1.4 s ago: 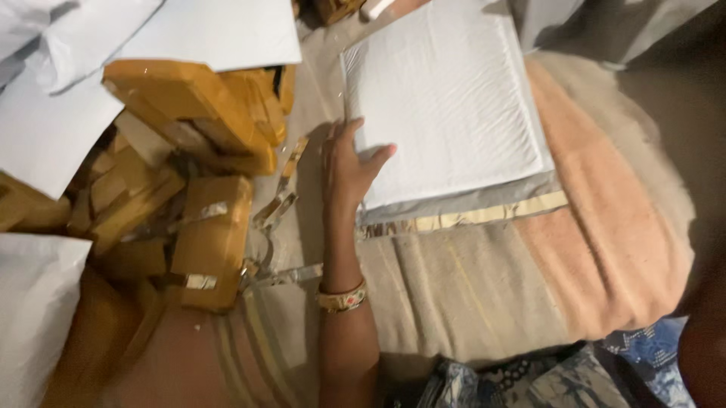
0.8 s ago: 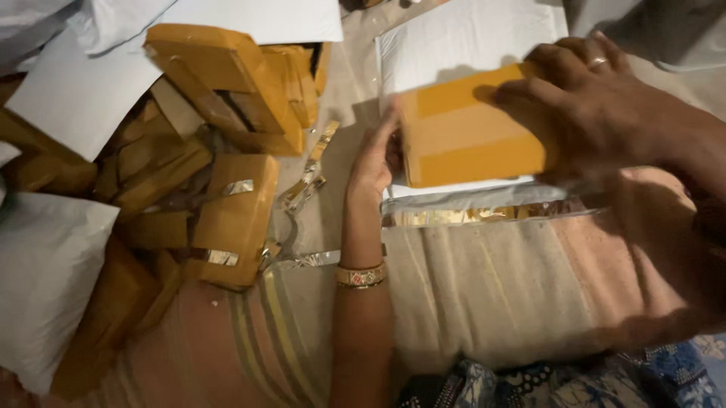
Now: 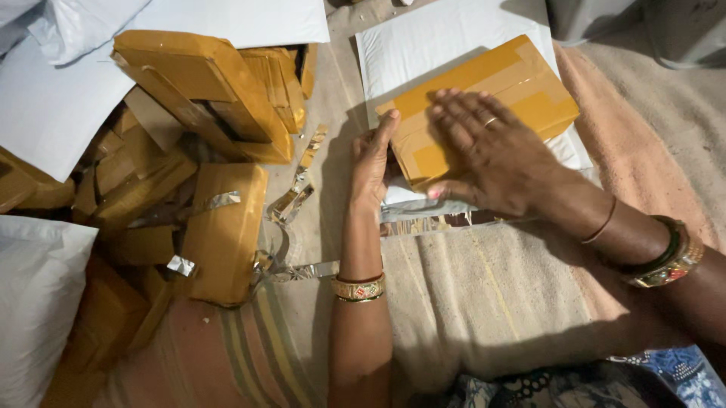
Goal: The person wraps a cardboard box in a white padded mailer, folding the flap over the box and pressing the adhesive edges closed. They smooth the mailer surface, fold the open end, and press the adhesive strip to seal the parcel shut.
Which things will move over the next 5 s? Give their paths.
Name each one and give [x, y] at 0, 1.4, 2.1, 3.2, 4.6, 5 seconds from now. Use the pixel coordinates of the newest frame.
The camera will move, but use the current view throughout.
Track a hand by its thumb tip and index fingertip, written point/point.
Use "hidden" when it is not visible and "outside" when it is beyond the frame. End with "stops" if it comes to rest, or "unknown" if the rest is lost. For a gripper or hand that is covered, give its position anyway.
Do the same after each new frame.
yellow taped cardboard box: [476, 111] [455, 141] [507, 111] [500, 104] [526, 122] [564, 81]
white padded mailer: [459, 68] [459, 68] [459, 68] [459, 68] [459, 68] [418, 124]
left hand: [394, 117]/[401, 119] [385, 169]/[361, 116] [393, 153]/[375, 124] [433, 144]/[420, 120] [457, 170]/[443, 160] [428, 204]/[431, 151]
right hand: [427, 193]/[435, 99] [394, 239]/[391, 150] [443, 193]/[476, 99] [566, 79]/[585, 73] [616, 63]/[598, 92] [637, 64]/[613, 72]

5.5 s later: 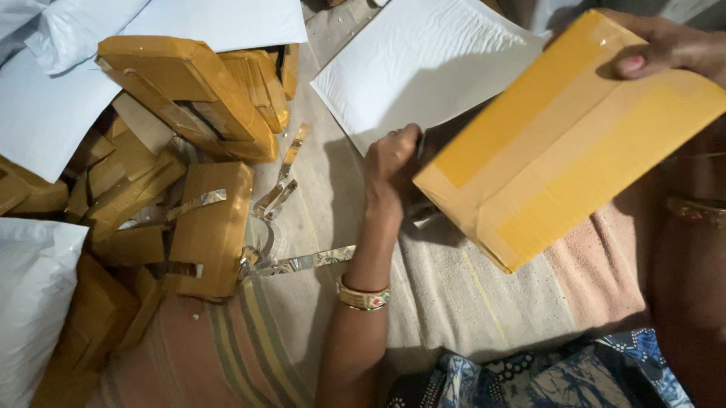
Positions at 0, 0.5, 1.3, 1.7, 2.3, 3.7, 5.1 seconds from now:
yellow taped cardboard box: [573, 142] [596, 111] [514, 145] hidden hidden hidden hidden
white padded mailer: [425, 77] [416, 94] [421, 117] [426, 121] [427, 116] [442, 99] [434, 94]
long silver adhesive backing strip: [491, 182] [498, 203] [538, 185] [527, 205] [522, 196] [497, 206] hidden
left hand: [424, 134]/[412, 150] [461, 135]/[453, 136] [485, 151]/[476, 154] [496, 148]/[490, 147] [485, 145]/[490, 125] [430, 191]/[432, 190] [373, 148]/[366, 180]
right hand: [609, 73]/[573, 42] [662, 101]/[678, 50] [513, 160]/[568, 100] [500, 162]/[497, 95] [475, 147]/[481, 123] [558, 142]/[556, 143] [511, 103]/[525, 104]

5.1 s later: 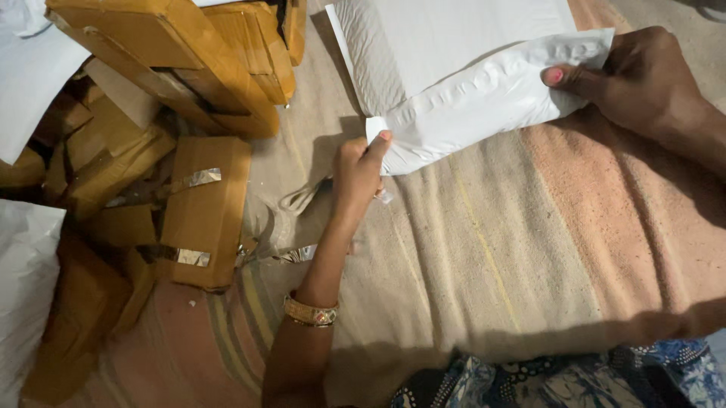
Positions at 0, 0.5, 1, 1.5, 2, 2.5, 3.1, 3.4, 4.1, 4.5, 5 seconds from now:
white padded mailer: [465, 66] [460, 67] [477, 94] [477, 94] [472, 91] [467, 90] [470, 79] [471, 86] [471, 86] [471, 85] [487, 90]
long silver adhesive backing strip: hidden hidden [500, 192] [500, 192] [500, 192] [495, 181] [490, 197] [578, 177] [454, 214] [347, 274] [294, 292]
short crumpled silver foil strip: [298, 199] [298, 199] [304, 190] [115, 216] [132, 199] stops
left hand: [387, 131]/[377, 167] [387, 129]/[389, 152] [332, 213]/[310, 173] [108, 209]/[27, 262] [371, 164]/[343, 153] [377, 170]/[343, 137] [385, 172]/[351, 148] [583, 179]/[582, 159] [581, 200]/[572, 197] [305, 319]/[297, 313] [231, 283]/[214, 258]
right hand: [559, 81]/[575, 81] [556, 80]/[567, 75] [621, 42]/[604, 62] [616, 39]/[607, 50] [605, 104]/[612, 77] [587, 111]/[609, 90] [610, 126]/[622, 108] [610, 137]/[619, 116] [607, 135]/[624, 114] [608, 134]/[635, 114] [660, 99]/[666, 91]

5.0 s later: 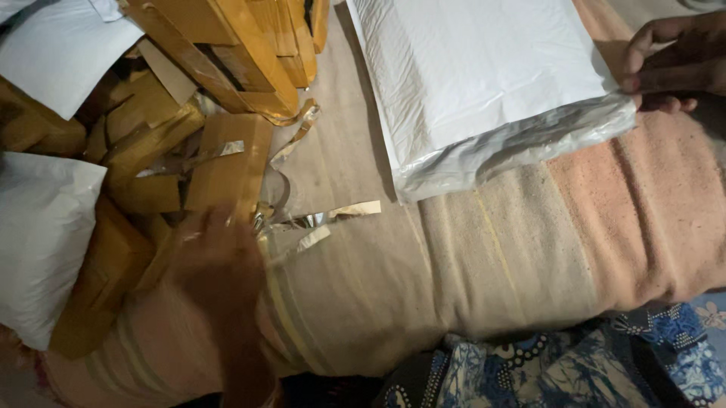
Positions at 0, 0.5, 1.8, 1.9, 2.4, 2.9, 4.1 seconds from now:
white padded mailer: [482, 74] [486, 69] [465, 60] [466, 58] [466, 59] [466, 56] hidden
left hand: [248, 231]/[236, 205] [378, 119]/[431, 101] [390, 118]/[398, 130] [391, 116]/[399, 126] [395, 115]/[395, 130] [399, 115]/[392, 131] [372, 92]/[364, 102]
right hand: [634, 80]/[638, 73] [583, 95]/[543, 50] [562, 40]/[562, 40] [564, 33]/[562, 37] [570, 31]/[585, 50] [552, 40]/[566, 41] unknown

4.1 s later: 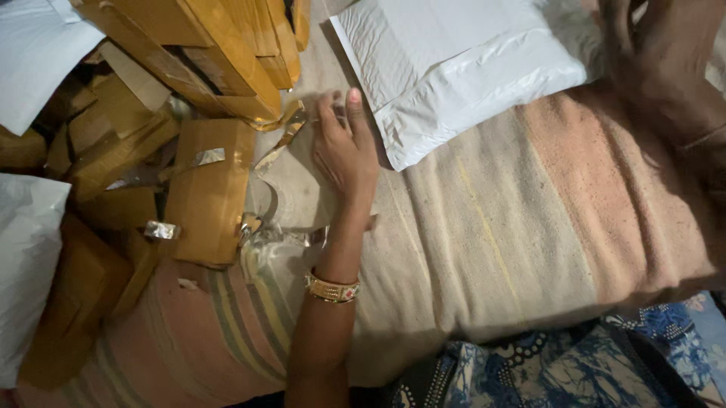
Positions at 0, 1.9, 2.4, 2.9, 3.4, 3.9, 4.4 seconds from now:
white padded mailer: hidden [458, 50] [454, 58] [456, 60] [449, 60] [456, 60] [451, 64]
left hand: [362, 98]/[353, 106] [427, 145]/[436, 169] [444, 162]/[441, 186] [410, 125]/[395, 136] [411, 120]/[419, 137] [383, 120]/[375, 140] [377, 120]/[380, 146]

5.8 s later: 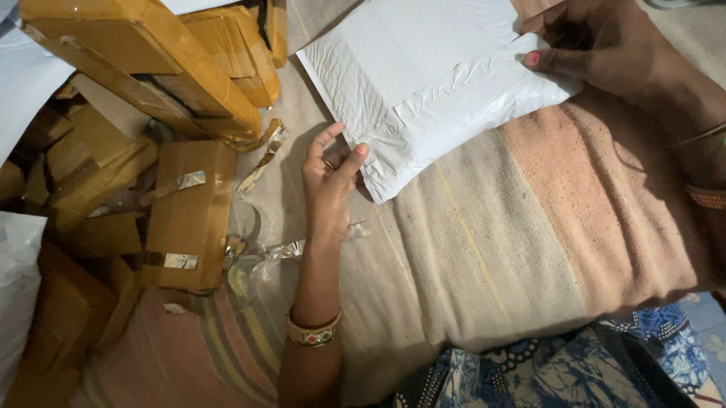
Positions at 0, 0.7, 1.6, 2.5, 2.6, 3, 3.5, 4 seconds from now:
white padded mailer: [429, 70] [431, 77] [430, 76] [413, 65] [414, 67] [424, 80] [418, 80] [424, 83]
left hand: [363, 149]/[343, 125] [363, 151]/[353, 140] [344, 145]/[333, 139] [457, 163]/[378, 124] [439, 163]/[365, 134] [392, 185]/[393, 189] [410, 192]/[403, 198] [359, 179]/[353, 190]
right hand: [529, 60]/[530, 41] [536, 40]/[537, 37] [557, 32]/[562, 12] [507, 101]/[505, 42] [520, 72]/[518, 38] [535, 54]/[538, 77] [539, 41]/[540, 41] [556, 29]/[574, 28]

